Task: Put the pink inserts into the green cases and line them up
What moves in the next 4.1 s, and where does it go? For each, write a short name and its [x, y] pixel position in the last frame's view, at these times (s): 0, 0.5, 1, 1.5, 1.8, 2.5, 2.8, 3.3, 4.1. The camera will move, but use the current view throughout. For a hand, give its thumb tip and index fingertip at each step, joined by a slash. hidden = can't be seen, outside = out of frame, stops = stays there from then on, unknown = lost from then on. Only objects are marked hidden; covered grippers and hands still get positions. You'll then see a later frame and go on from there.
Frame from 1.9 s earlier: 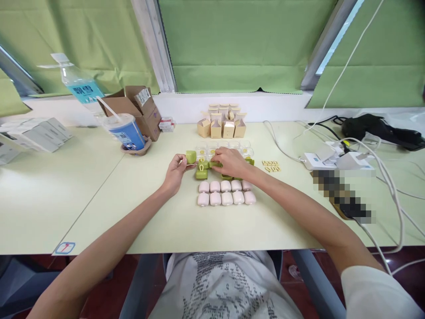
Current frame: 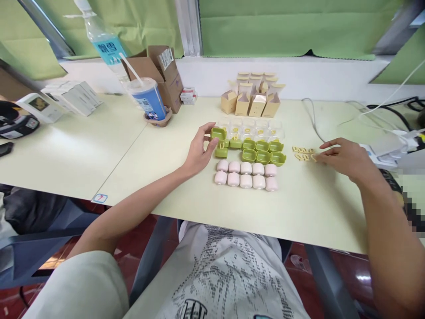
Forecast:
green case: [218, 134] [228, 147] [225, 148] [225, 147] [226, 149] [226, 152] [226, 150] [225, 143] [231, 144]
small yellow loop: [313, 158] [277, 134] [230, 148] hidden hidden hidden hidden hidden hidden
left hand: [217, 138]/[215, 124] [231, 157]/[233, 140] [230, 159]/[229, 136] [234, 160]/[224, 137] [235, 163]/[223, 138] [233, 163]/[225, 139] [232, 162]/[227, 140] [225, 146]/[223, 136] [226, 144]/[224, 139]
right hand: [318, 157]/[322, 149] [278, 143]/[271, 137] [233, 145]/[226, 154] [229, 146]/[226, 156] [232, 147]/[227, 159] [232, 150]/[231, 162] [229, 148]/[228, 156] [229, 151]/[223, 143] [225, 150]/[233, 152]

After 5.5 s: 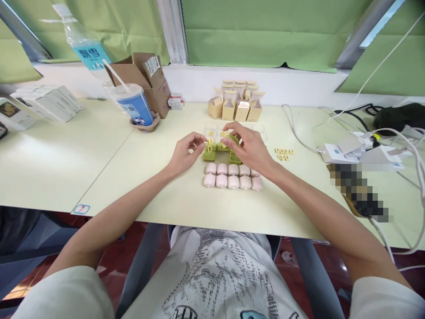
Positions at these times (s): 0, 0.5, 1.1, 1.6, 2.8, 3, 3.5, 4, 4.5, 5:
green case: [226, 142] [219, 154] stops
small yellow loop: hidden hidden hidden hidden [290, 152] [290, 152] [290, 152] [297, 143] [235, 166] hidden
left hand: [209, 144]/[206, 142] [211, 156]/[211, 154] [211, 157]/[210, 155] [212, 157]/[211, 154] [197, 125]/[199, 125] [201, 127]/[202, 125] [194, 129]/[194, 129] [196, 133]/[201, 134] [232, 172]/[236, 160] [210, 148]/[214, 148]
right hand: [220, 139]/[219, 134] [223, 154]/[219, 152] [221, 155]/[221, 158] [223, 151]/[220, 158] [295, 131]/[288, 129] [297, 146]/[290, 143] [292, 151]/[289, 150] [300, 143]/[298, 141] [238, 167]/[235, 166] [242, 161]/[237, 161]

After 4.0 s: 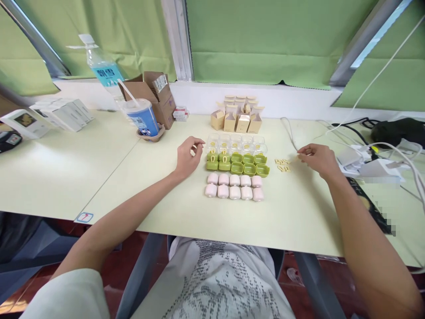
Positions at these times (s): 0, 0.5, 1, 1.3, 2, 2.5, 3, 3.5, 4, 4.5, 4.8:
green case: [236, 158] [236, 158] [236, 158] [236, 158] [236, 158] [236, 159] [233, 158] [236, 138] [241, 161] [234, 167] [231, 170]
small yellow loop: [297, 155] [237, 177] hidden hidden hidden hidden [215, 156] [217, 155] [230, 168] [228, 167] hidden
left hand: [200, 144]/[204, 145] [234, 183]/[238, 171] [213, 159]/[217, 159] [213, 159]/[216, 159] [214, 159]/[216, 160] [214, 158]/[215, 158] [214, 156]/[214, 157] [216, 156]/[216, 156] [230, 169]/[228, 166] [229, 169]/[231, 166] [230, 174]/[232, 172]
right hand: [300, 154]/[298, 153] [239, 178]/[237, 178] [243, 172]/[239, 171] [241, 175]/[238, 176] [236, 175]/[231, 169] [241, 157]/[235, 156] [234, 156]/[231, 157] [236, 140]/[234, 130] [237, 172]/[246, 158] [235, 175]/[227, 156] [232, 180]/[225, 159]

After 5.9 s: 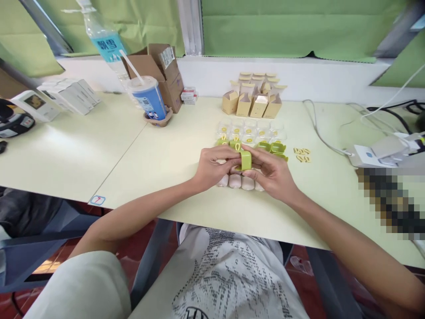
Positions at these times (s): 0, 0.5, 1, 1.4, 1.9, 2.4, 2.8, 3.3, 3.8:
green case: [246, 160] [244, 157] [245, 155] [240, 160] [241, 154] [251, 144] stops
small yellow loop: hidden [251, 158] [253, 153] [250, 157] [253, 151] [252, 134] stops
left hand: [246, 161]/[245, 162] [247, 160]/[237, 159] [242, 153]/[234, 144] [247, 171]/[255, 152] [243, 164]/[252, 141] [214, 135]/[214, 132] [214, 139]/[216, 134] stops
right hand: [241, 175]/[238, 145] [240, 169]/[240, 148] [253, 156]/[252, 159] [254, 157]/[252, 161] [260, 146]/[258, 149] [259, 128]/[256, 134] [254, 133]/[253, 136] stops

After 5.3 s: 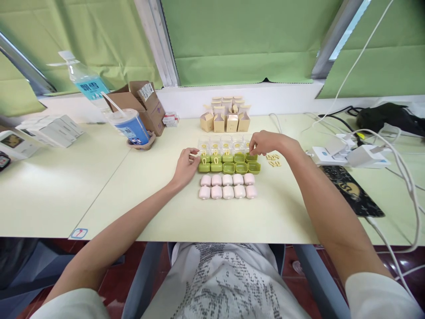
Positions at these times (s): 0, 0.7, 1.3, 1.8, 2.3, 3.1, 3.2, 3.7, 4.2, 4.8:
green case: [228, 168] [228, 168] [228, 168] [228, 168] [228, 168] [229, 167] [231, 160] [238, 148] stops
left hand: [197, 158]/[198, 152] [196, 157]/[198, 152] [191, 154]/[194, 149] [192, 155]/[195, 150] [193, 156]/[196, 151] [211, 168]/[218, 165] [207, 163]/[212, 160] [201, 159]/[205, 159] [212, 166]/[217, 165] [210, 169]/[207, 150]
right hand: [255, 155]/[252, 156] [278, 149]/[275, 148] [275, 149]/[274, 147] [232, 162]/[223, 163] [230, 163]/[225, 167] [230, 159]/[227, 165] [232, 153]/[229, 158] [240, 140]/[239, 144] stops

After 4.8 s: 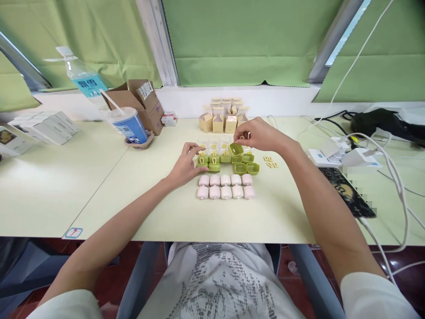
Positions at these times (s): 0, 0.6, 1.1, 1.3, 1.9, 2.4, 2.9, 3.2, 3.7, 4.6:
green case: [236, 149] [213, 158] [203, 151] [204, 152] [205, 153] [205, 159] [204, 159] [202, 158] [201, 158] [198, 153]
left hand: [209, 168]/[206, 150] [215, 168]/[209, 148] [205, 159]/[202, 144] [206, 160]/[203, 143] [206, 161]/[203, 142] [208, 166]/[207, 146] [207, 165]/[207, 146] [205, 166]/[205, 145] [204, 167]/[203, 145] [200, 159]/[204, 144]
right hand: [240, 141]/[238, 145] [211, 152]/[213, 152] [214, 144]/[220, 138] [211, 142]/[214, 140] [211, 151]/[208, 157] [211, 154]/[213, 164] [213, 154]/[216, 164] [208, 156]/[209, 165] [206, 156]/[207, 166] [203, 151]/[202, 158]

